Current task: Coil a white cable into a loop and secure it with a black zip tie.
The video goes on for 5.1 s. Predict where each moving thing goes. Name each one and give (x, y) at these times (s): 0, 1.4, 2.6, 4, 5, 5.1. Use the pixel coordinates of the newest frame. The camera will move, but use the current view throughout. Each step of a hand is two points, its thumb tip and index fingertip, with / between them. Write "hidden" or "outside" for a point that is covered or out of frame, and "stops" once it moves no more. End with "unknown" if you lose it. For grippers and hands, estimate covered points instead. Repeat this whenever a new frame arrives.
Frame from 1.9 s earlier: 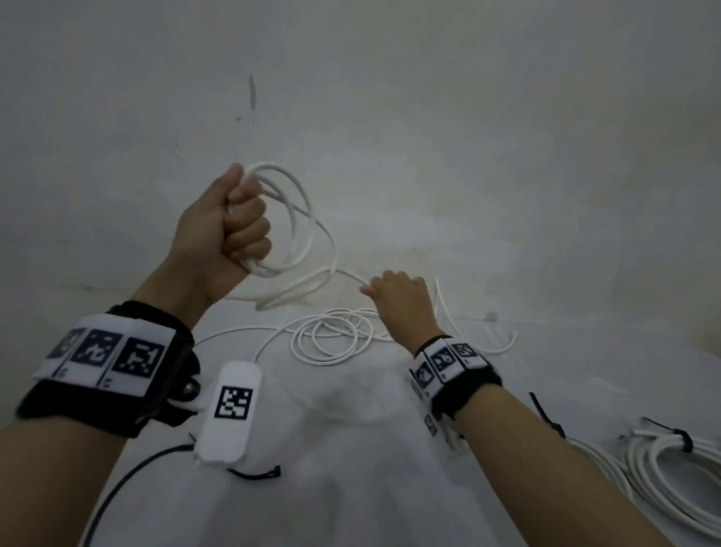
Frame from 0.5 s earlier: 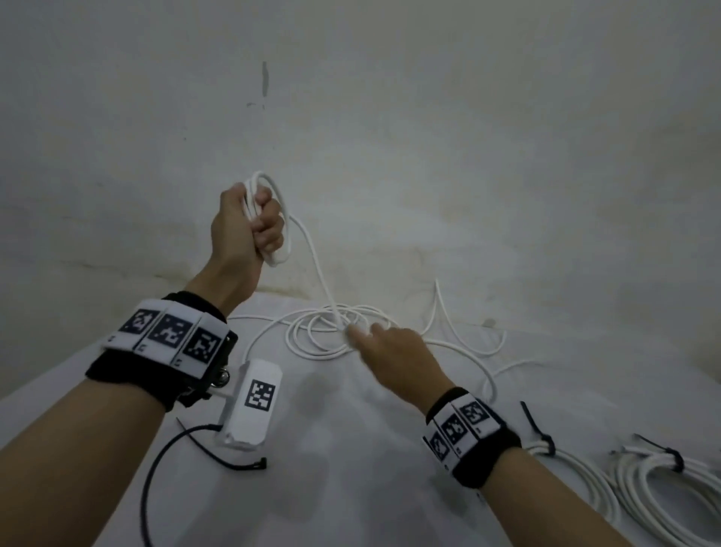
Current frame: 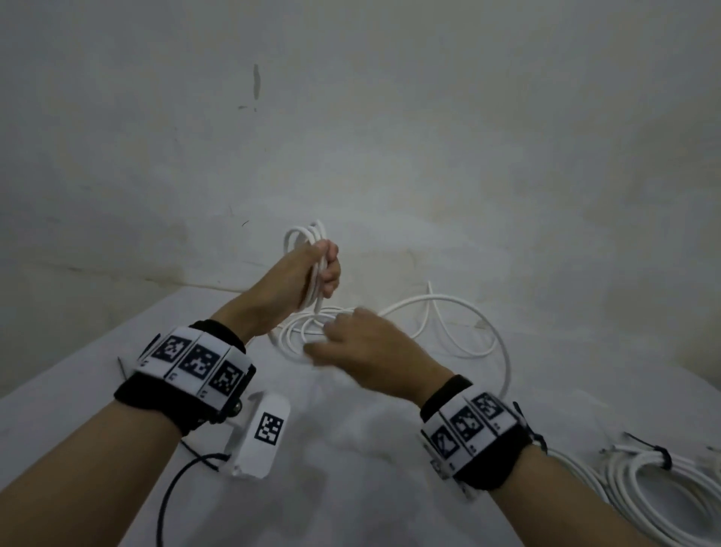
white cable: (309, 259) (305, 290) (285, 272) (328, 370) (348, 392) (343, 397)
left hand: (327, 241)/(333, 261) (311, 265)/(315, 305) (283, 239)/(287, 263) (316, 280)/(361, 358) (338, 370)/(342, 373) (331, 377)/(333, 376)
right hand: (316, 350)/(309, 346) (338, 352)/(327, 355) (335, 363)/(328, 348) (322, 308)/(327, 317) (369, 369)/(359, 334) (376, 396)/(373, 358)

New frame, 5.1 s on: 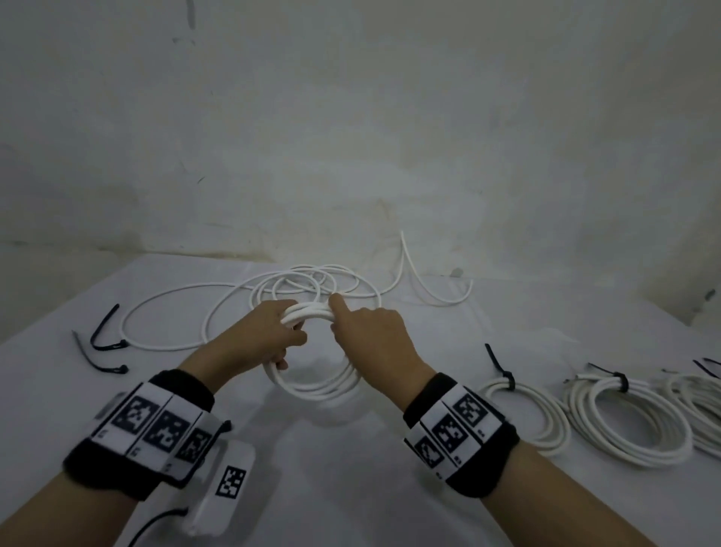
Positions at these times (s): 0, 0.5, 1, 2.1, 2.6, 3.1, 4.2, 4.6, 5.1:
white cable: (313, 351) (311, 348) (229, 349) (267, 341) (322, 353) (342, 340) (325, 353) (326, 355) (312, 351)
black zip tie: (226, 426) (226, 426) (226, 426) (314, 344) (337, 327) (363, 320) (348, 301) (354, 285) (331, 302)
left hand: (299, 333)/(299, 330) (302, 325)/(329, 320) (245, 274)/(247, 291) (271, 280)/(270, 303) (323, 286)/(322, 279) (333, 287)/(329, 282) (328, 285)/(346, 289) (345, 290)/(357, 297) (318, 290)/(323, 289)
right hand: (348, 347)/(342, 310) (340, 306)/(330, 287) (236, 309)/(261, 299) (286, 354)/(293, 351) (332, 328)/(323, 307) (351, 330)/(353, 327) (334, 319)/(338, 298) (345, 293)/(355, 271) (329, 307)/(329, 298)

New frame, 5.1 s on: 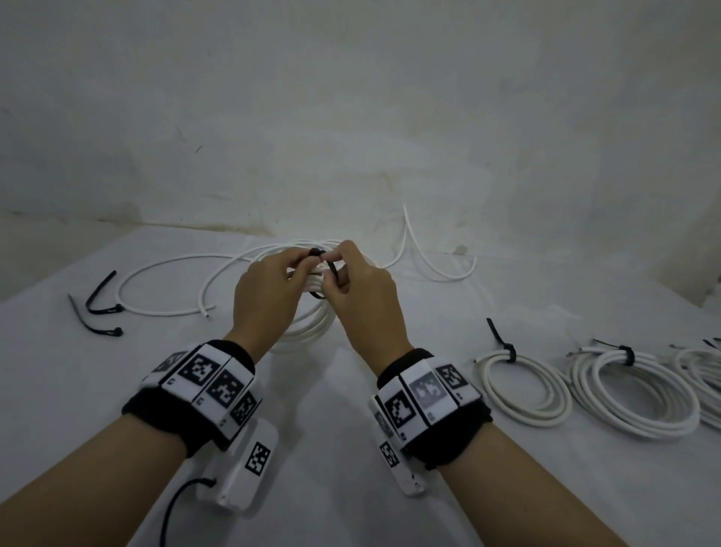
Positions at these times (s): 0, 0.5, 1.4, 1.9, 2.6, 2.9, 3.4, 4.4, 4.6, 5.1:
white cable: (306, 314) (314, 316) (317, 317) (322, 315) (295, 313) (288, 287) (306, 276) (323, 272) (367, 303) (522, 333)
black zip tie: (328, 265) (324, 269) (326, 262) (332, 269) (318, 270) (306, 241) (310, 199) (317, 209) (359, 243) (506, 300)
left hand: (313, 252)/(319, 253) (315, 263)/(322, 267) (319, 251)/(322, 248) (330, 262)/(330, 264) (308, 251)/(318, 253) (294, 220)/(314, 219) (317, 231)/(313, 221) (326, 226)/(311, 203) (372, 251)/(353, 238) (526, 384)/(503, 301)
right hand: (324, 267)/(325, 259) (323, 270)/(328, 269) (331, 263)/(334, 264) (334, 259)/(337, 259) (304, 233)/(317, 251) (293, 197)/(302, 217) (297, 155)/(298, 175) (317, 229)/(330, 222) (387, 271)/(379, 257) (538, 309)/(529, 310)

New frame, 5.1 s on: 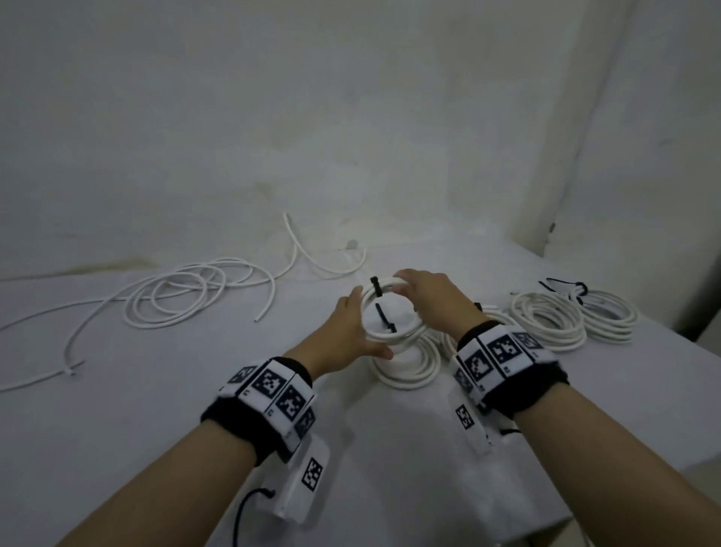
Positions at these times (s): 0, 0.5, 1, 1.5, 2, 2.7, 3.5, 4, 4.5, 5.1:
white cable: (392, 312) (414, 349) (401, 354) (381, 359) (361, 365) stops
black zip tie: (376, 286) (390, 324) (380, 315) stops
white cable: (175, 293) (175, 293) (175, 293) (175, 293) (256, 241) (180, 305) (207, 317) (151, 274) (108, 265) (71, 180)
left hand: (397, 356)/(374, 288) (406, 388)/(381, 325) (372, 351)/(347, 311) (228, 310)/(229, 297) (228, 241)/(253, 263) (111, 252)/(141, 286) (127, 245)/(118, 273) (74, 188)/(50, 224) outside outside
right hand: (400, 289)/(396, 291) (406, 349)/(416, 322) (379, 328)/(393, 303) (276, 256)/(305, 233) (280, 234)/(281, 245) (184, 236)/(161, 215) (185, 256)/(119, 225) (99, 202)/(108, 242) (190, 339)/(189, 344) (139, 259)/(143, 280)

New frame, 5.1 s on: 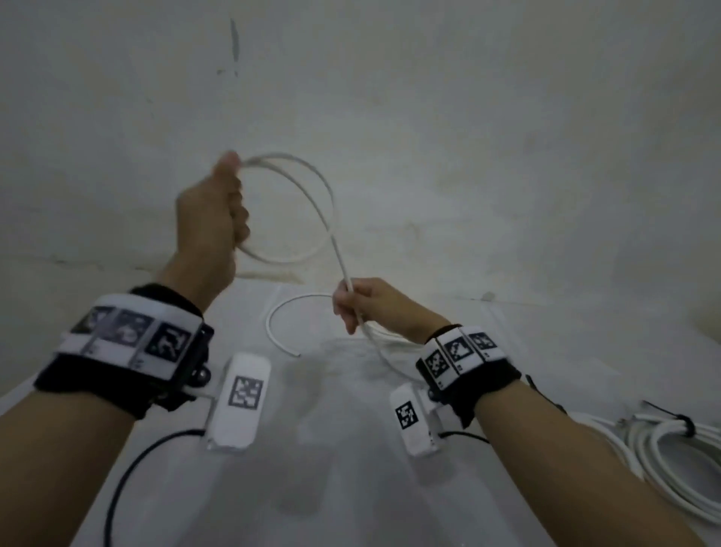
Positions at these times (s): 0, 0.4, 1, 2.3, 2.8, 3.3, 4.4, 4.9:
white cable: (287, 211) (206, 158) (291, 256) (357, 230) (358, 291) (350, 291) (334, 324) (256, 203)
left hand: (231, 156)/(232, 180) (115, 114)/(138, 154) (271, 212)/(279, 234) (319, 171)/(338, 192) (327, 235)/(339, 268) (308, 257)/(331, 273) (307, 270)/(292, 304) (201, 171)/(215, 183)
right hand: (335, 292)/(338, 313) (439, 210)/(441, 222) (348, 318)/(352, 321) (371, 294)/(368, 280) (376, 243)/(388, 256) (386, 250)/(381, 223) (397, 235)/(383, 233) (388, 324)/(397, 325)

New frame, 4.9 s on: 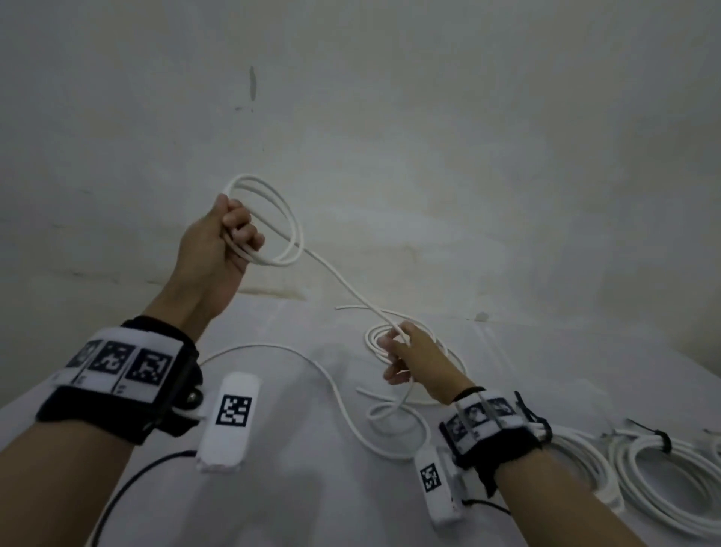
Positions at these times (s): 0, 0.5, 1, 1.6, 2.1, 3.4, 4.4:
white cable: (266, 223) (353, 296) (397, 330) (357, 295) (353, 301) (256, 254) (330, 254)
left hand: (221, 195)/(233, 206) (363, 262)/(384, 299) (412, 290)/(391, 332) (329, 243)/(309, 270) (321, 256)/(316, 286) (204, 216)/(211, 246) (353, 226)/(359, 246)
right hand: (382, 337)/(390, 337) (370, 317)/(362, 326) (397, 297)/(398, 287) (401, 285)/(382, 291) (376, 269)/(382, 287) (419, 330)/(444, 336) (387, 339)/(373, 338)

